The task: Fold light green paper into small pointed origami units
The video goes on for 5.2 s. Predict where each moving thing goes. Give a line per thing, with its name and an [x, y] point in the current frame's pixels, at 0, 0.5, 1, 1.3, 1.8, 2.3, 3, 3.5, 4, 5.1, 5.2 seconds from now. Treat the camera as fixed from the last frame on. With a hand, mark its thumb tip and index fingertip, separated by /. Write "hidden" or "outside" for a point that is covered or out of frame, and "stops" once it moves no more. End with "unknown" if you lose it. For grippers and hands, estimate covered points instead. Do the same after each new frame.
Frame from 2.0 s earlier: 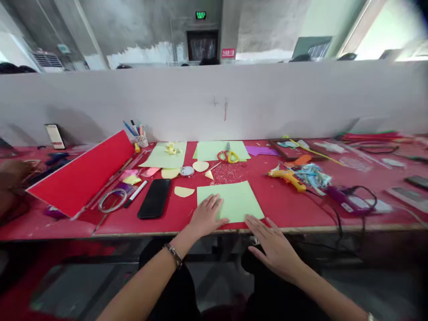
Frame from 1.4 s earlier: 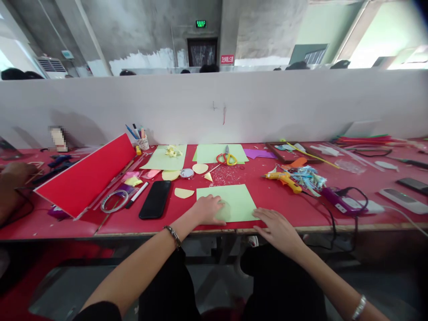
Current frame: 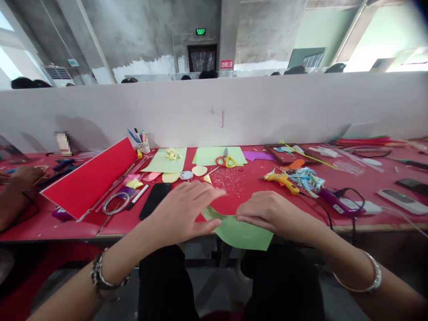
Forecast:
light green paper sheet: [241, 232] [207, 258] [229, 268] [206, 251] [212, 249] [220, 251] [226, 245] [220, 260] [201, 244] [206, 248] [201, 244]
left hand: [216, 216]/[217, 197] [225, 218]/[213, 224] [223, 225]/[213, 229] [195, 217]/[192, 224] [205, 222]/[204, 222] [193, 214]/[189, 223] [196, 229]/[194, 232] [211, 223]/[206, 232] [182, 212]/[183, 216] [181, 223]/[178, 232] [181, 223]/[179, 232]
right hand: [239, 218]/[245, 224] [227, 215]/[227, 222] [239, 223]/[240, 232] [264, 207]/[265, 215] [223, 223]/[230, 230] [232, 222]/[245, 234] [238, 222]/[245, 228] [223, 221]/[221, 226] [269, 200]/[263, 202] [248, 213]/[252, 222] [248, 210]/[248, 213]

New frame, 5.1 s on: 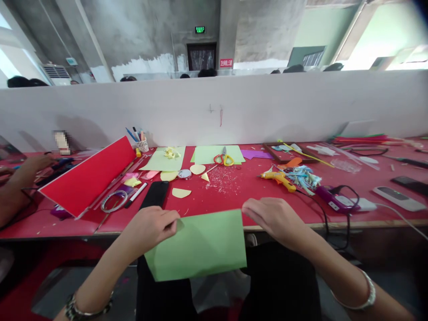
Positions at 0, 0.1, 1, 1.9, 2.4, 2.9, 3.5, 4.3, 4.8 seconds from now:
light green paper sheet: [202, 243] [197, 239] [218, 209] [221, 211] [221, 202] [225, 211] [230, 228] [242, 215] [240, 216]
left hand: [177, 219]/[175, 228] [178, 219]/[176, 228] [178, 210]/[192, 204] [200, 208]/[201, 209] [184, 183]/[182, 174] [195, 172]/[189, 186] [200, 172]/[189, 185] [180, 197]/[180, 202] [175, 196]/[175, 199]
right hand: [243, 209]/[247, 218] [242, 206]/[243, 210] [241, 195]/[237, 203] [240, 191]/[237, 198] [235, 184]/[247, 195] [247, 181]/[248, 191] [247, 185]/[254, 197] [257, 180]/[259, 191] [249, 201]/[243, 200]

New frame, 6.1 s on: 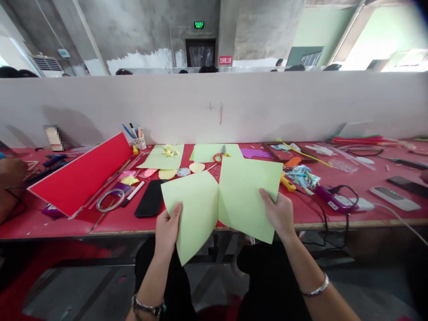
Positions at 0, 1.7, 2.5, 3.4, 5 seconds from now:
light green paper sheet: [248, 196] [243, 209] [212, 215] [232, 228] [226, 222]
light green paper half-sheet: [192, 211] hidden [200, 153] stops
right hand: [261, 190]/[260, 198] [255, 191]/[253, 189] [242, 206]/[229, 207] [245, 206]/[241, 204] [242, 230]/[231, 217]

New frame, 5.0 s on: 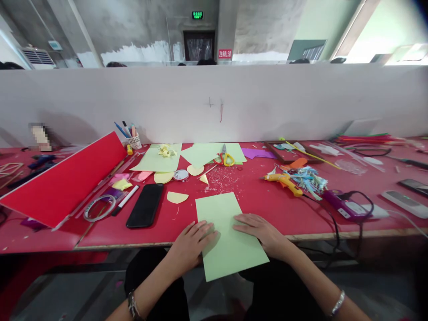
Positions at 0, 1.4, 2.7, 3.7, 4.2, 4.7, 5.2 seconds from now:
light green paper sheet: [227, 234] [220, 204] [206, 205] [219, 207] [225, 204] [219, 210] [222, 200]
left hand: [203, 251]/[218, 233] [158, 199]/[174, 205] [202, 184]/[203, 191] [215, 194]/[214, 197] [220, 197]/[219, 196] [219, 202]/[222, 193] [221, 198]/[211, 210]
right hand: [245, 243]/[233, 228] [233, 206]/[230, 202] [213, 177]/[220, 187] [226, 176]/[227, 186] [232, 173]/[232, 183] [227, 178]/[226, 186] [227, 177]/[225, 182]

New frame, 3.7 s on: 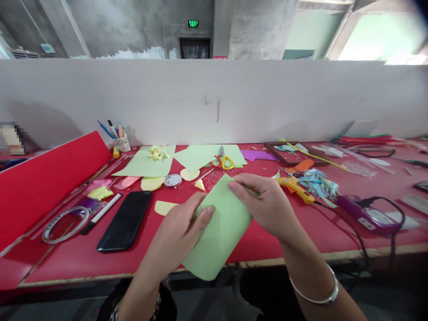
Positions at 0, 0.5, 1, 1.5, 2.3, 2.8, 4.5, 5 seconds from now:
light green paper sheet: [219, 227] [226, 223] [219, 233] [223, 217] [218, 205] [218, 206] [213, 202] [213, 203]
left hand: [212, 208]/[211, 210] [220, 213]/[219, 210] [218, 221]/[222, 205] [221, 213]/[208, 230] [206, 198]/[199, 217] [205, 195]/[201, 213] [200, 193]/[202, 204] [208, 208]/[212, 203]
right hand: [228, 184]/[230, 197] [237, 179]/[237, 193] [230, 186]/[228, 197] [230, 184]/[226, 192] [242, 171]/[234, 183] [240, 171]/[239, 189] unknown

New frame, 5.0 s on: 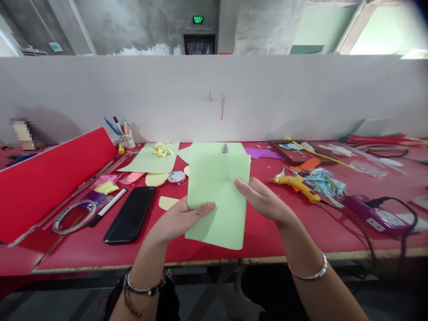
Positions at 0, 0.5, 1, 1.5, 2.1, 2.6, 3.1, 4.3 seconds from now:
light green paper sheet: [217, 199] [212, 192] [208, 187] [197, 179] [188, 173] [183, 170] [213, 163] [258, 205]
left hand: [212, 203]/[216, 199] [210, 199]/[212, 190] [206, 197]/[209, 187] [197, 190]/[199, 181] [187, 187]/[189, 179] [182, 184]/[182, 176] [171, 180]/[160, 155] [180, 185]/[181, 191]
right hand: [233, 182]/[233, 205] [228, 188]/[227, 207] [225, 188]/[234, 210] [222, 194]/[234, 218] [217, 201]/[230, 220] [221, 200]/[230, 215] [253, 165]/[249, 172] [290, 163]/[291, 180]

